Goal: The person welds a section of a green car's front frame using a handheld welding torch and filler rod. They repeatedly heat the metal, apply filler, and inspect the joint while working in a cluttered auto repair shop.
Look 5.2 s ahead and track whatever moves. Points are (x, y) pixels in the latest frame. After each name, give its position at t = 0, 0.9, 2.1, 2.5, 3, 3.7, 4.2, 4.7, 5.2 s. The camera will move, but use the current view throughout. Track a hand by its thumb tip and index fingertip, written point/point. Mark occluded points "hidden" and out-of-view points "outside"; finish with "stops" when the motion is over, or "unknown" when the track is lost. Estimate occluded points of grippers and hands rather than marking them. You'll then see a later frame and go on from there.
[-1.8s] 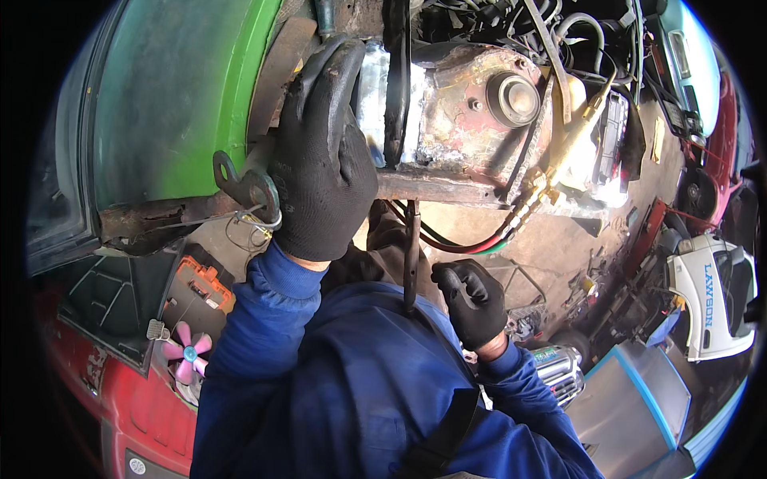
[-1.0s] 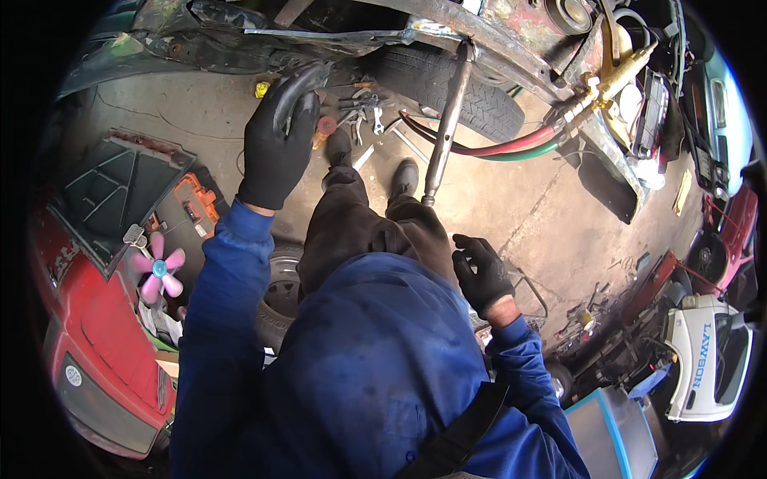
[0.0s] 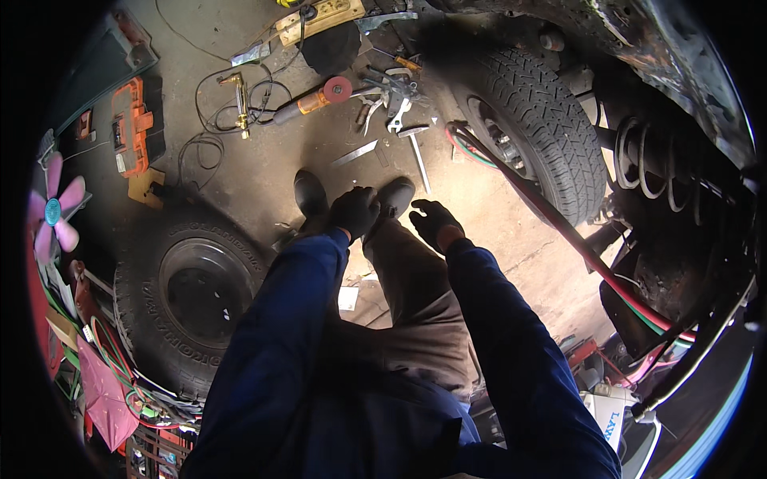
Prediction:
metal-handled body hammer: (418, 156) (416, 137) (603, 420) (745, 321) (749, 280) (745, 267) (740, 264) (736, 278) (757, 284)
left hand: (377, 201)/(372, 191) (397, 113)/(380, 98) (546, 172)/(538, 116) (586, 148)/(587, 123) (522, 102)/(529, 117) (494, 86)/(512, 116) (465, 94)/(486, 105) (498, 95)/(522, 116) (533, 102)/(554, 123)
right hand: (412, 215)/(415, 204) (412, 156)/(419, 151) (580, 443)/(593, 423) (705, 394)/(711, 359) (709, 375)/(725, 332) (700, 369)/(723, 330) (694, 366)/(725, 314) (697, 376)/(703, 360) (722, 367)/(738, 330)

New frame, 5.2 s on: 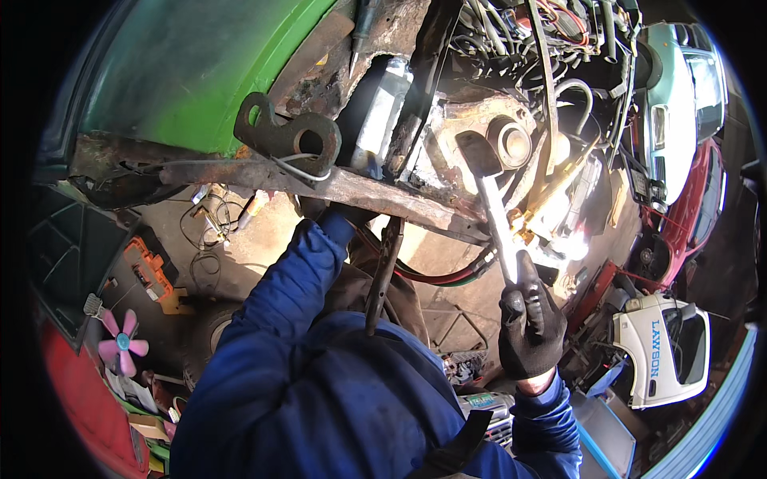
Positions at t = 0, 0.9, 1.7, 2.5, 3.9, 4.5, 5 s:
metal-handled body hammer: (496, 216) (462, 222) (464, 221) (454, 226) (482, 215) (456, 232) (566, 258)
left hand: (354, 157)/(380, 156) (370, 169)/(385, 161) (355, 163)/(374, 161) (334, 161)/(357, 158) (331, 154)/(353, 153) (368, 164)/(374, 161) (295, 240)/(286, 239)
right hand: (508, 295)/(522, 256) (476, 303)/(490, 261) (475, 301)/(489, 261) (463, 300)/(480, 262) (477, 286)/(499, 242) (463, 297)/(487, 258) (545, 303)/(561, 286)

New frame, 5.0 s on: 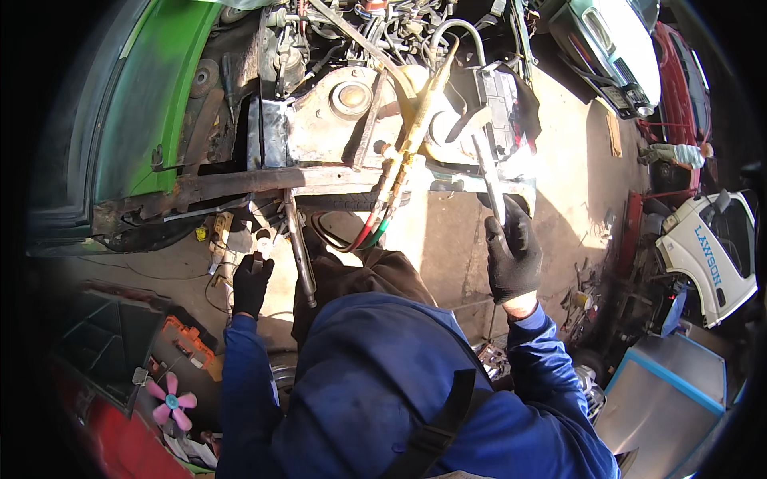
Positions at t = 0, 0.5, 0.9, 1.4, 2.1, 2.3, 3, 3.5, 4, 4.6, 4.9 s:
brass welding torch: (421, 122) (421, 122) (421, 122) (421, 122) (421, 122) (424, 107) (425, 101) (425, 107) (427, 114) (413, 303) (423, 330)
metal-handled body hammer: (488, 169) (521, 146) (512, 138) (513, 134) (526, 162) stops
rusty steel dolly block: (260, 251) (205, 341) (238, 327) (315, 241) (304, 197) (264, 165) (224, 127) (200, 103) hidden hidden hidden
left hand: (269, 261)/(264, 263) (214, 329)/(215, 327) (250, 336)/(236, 306) (322, 255)/(298, 237) (320, 216)/(288, 188) (286, 177)/(265, 165) (223, 92)/(205, 101) (306, 149)/(285, 112) (343, 236)/(339, 196) (236, 333)/(270, 265) (260, 384)/(299, 335)
right hand: (491, 225)/(503, 201) (529, 181)/(534, 161) (497, 181)/(511, 157) (518, 177)/(525, 164) (407, 160)/(447, 122) (392, 172)/(431, 126) (395, 167)/(425, 127) (417, 158)/(438, 131) (452, 195)/(440, 163) (476, 319)/(455, 301) (478, 334)/(458, 317)

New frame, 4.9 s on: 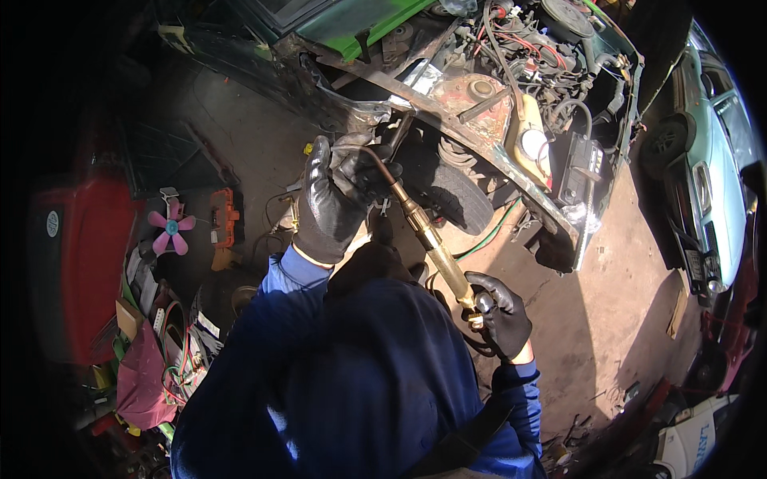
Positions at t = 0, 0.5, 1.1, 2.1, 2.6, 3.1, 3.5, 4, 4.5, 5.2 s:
brass welding torch: (436, 249) (402, 269) (335, 262) (390, 279) (417, 267) (429, 276) (402, 265) (404, 279) (394, 278) (410, 275)
thin bent filler wire: hidden hidden hidden hidden hidden hidden hidden (326, 177) (323, 184) (308, 215)
left hand: (310, 143)/(366, 139) (298, 179)/(321, 186) (293, 234)/(301, 237) (358, 248)/(355, 251) (371, 217)/(368, 214) (374, 221)/(372, 220) (360, 238)/(359, 238) (331, 200)/(326, 191) (325, 207)/(323, 210) (291, 231)/(297, 231)
right hand: (479, 294)/(469, 280) (444, 310)/(443, 299) (372, 291)/(379, 290) (399, 306)/(407, 300) (418, 283)/(427, 282) (438, 290)/(440, 299) (416, 285)/(422, 282) (416, 313)/(423, 306) (403, 307)/(410, 303) (418, 301)/(429, 303)

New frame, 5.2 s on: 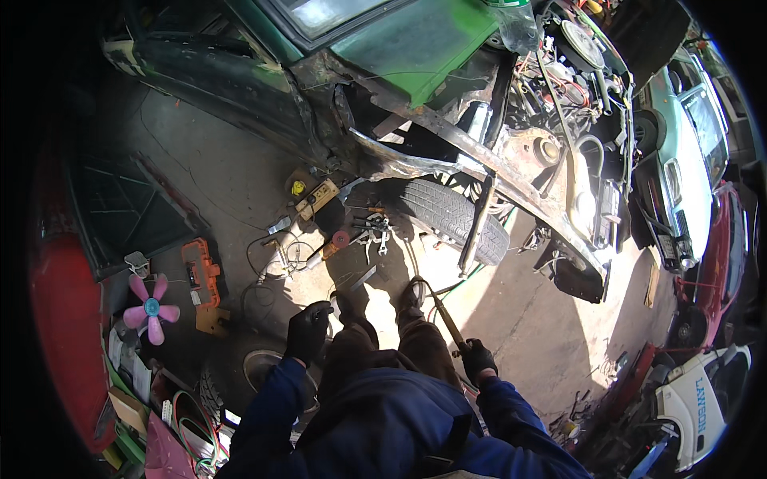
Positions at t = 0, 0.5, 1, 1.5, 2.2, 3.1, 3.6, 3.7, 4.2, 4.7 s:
brass welding torch: (449, 323) (483, 330) (493, 341) (492, 337) (574, 320) (584, 220) (593, 265) (596, 275) (572, 297) (565, 264)
small orange lighter: hidden hidden hidden hidden hidden hidden (511, 162) (519, 165) (507, 191) (492, 150)
thin bent filler wire: (339, 287) (359, 103) outside (472, 51) (442, 82) hidden hidden hidden hidden hidden
left hand: (324, 311)/(328, 307) (318, 180)/(322, 146) unknown
right hand: (462, 346)/(469, 345) (489, 354)/(490, 356) (494, 362)/(490, 369) (492, 366)/(487, 369) (577, 376)/(561, 373) (557, 342)/(569, 312) (569, 363)/(580, 341) (583, 369)/(578, 349) (591, 387)/(566, 366) (610, 358)/(577, 340)

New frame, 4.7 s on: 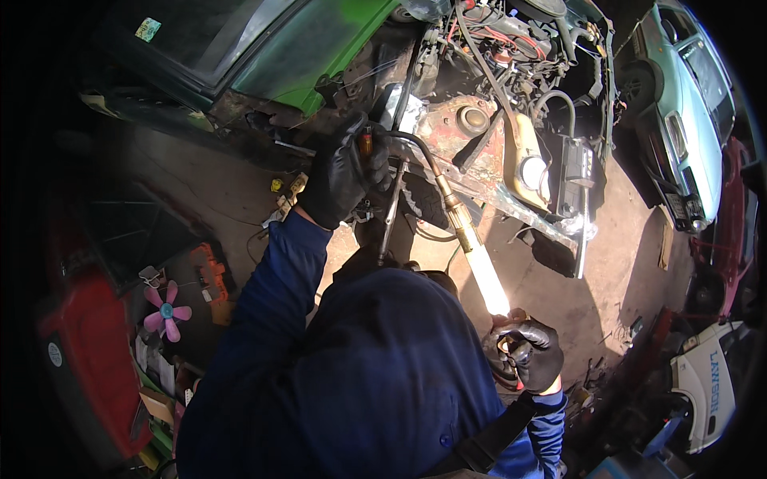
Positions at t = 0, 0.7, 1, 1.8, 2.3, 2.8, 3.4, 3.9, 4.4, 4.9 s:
brass welding torch: (472, 249) (480, 219) (479, 216) (445, 194) (444, 210) (532, 205) (573, 247) (604, 267) (600, 236) (570, 188)
small orange lighter: (366, 145) (369, 137) hidden hidden hidden (303, 178) hidden hidden (357, 58) (342, 163)
thin bent filler wire: hidden (344, 85) (344, 85) (344, 85) (344, 85) (344, 85) (368, 61) (380, 50) outside (283, 169)
left hand: (353, 115)/(383, 133) (352, 115)/(377, 120) (367, 151)/(376, 160) (455, 204)/(453, 218) (453, 220)/(445, 219) (341, 174)/(338, 162) (384, 57)/(367, 51) (374, 62)/(361, 53) (388, 53)/(392, 11) (298, 157)/(319, 128)
right hand: (519, 361)/(497, 331) (539, 299)/(514, 295) (539, 291)/(517, 291) (523, 238)/(512, 243) (518, 251)/(509, 247) (586, 258)/(566, 257) (603, 305)/(587, 302) (617, 325)/(601, 319) (622, 293)/(603, 287) (618, 234)/(602, 240)

